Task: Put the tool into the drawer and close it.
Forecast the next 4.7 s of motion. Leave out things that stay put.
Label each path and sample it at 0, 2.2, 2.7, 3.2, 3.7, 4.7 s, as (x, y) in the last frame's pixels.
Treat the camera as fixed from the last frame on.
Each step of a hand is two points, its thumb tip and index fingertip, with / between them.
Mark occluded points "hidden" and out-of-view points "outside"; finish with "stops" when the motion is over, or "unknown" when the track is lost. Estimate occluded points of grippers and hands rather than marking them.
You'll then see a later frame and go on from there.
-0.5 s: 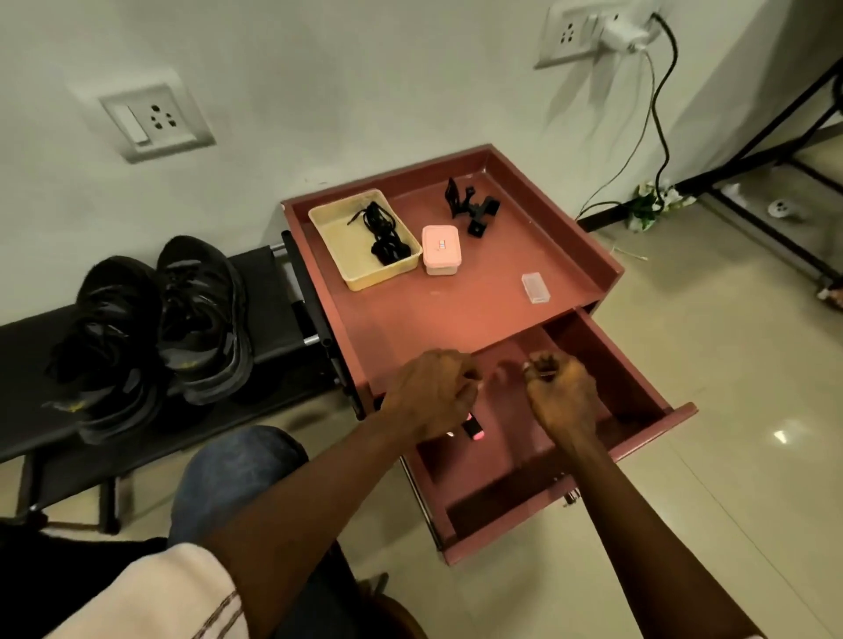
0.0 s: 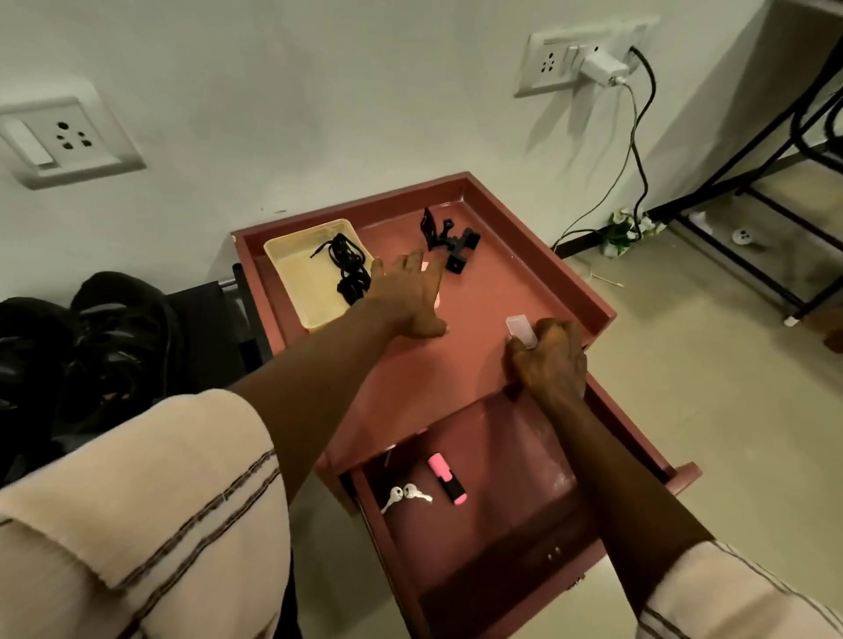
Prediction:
small pink lidded box: (429, 285) (442, 564) (432, 550) stops
small clear plastic case: (522, 331) (510, 515) stops
black clamp mount tool: (449, 241) (449, 241) (449, 241) (438, 235) (488, 269) (518, 447)
left hand: (446, 328)/(439, 252) (453, 555)/(460, 497) (388, 409)/(386, 358) (370, 413)/(388, 362) (370, 412)/(388, 362) (381, 438)/(396, 379)
right hand: (512, 337)/(536, 331) (503, 500)/(521, 491) (501, 357)/(508, 347) (431, 245)/(451, 250) (496, 299)/(499, 304) (543, 470)/(554, 468)

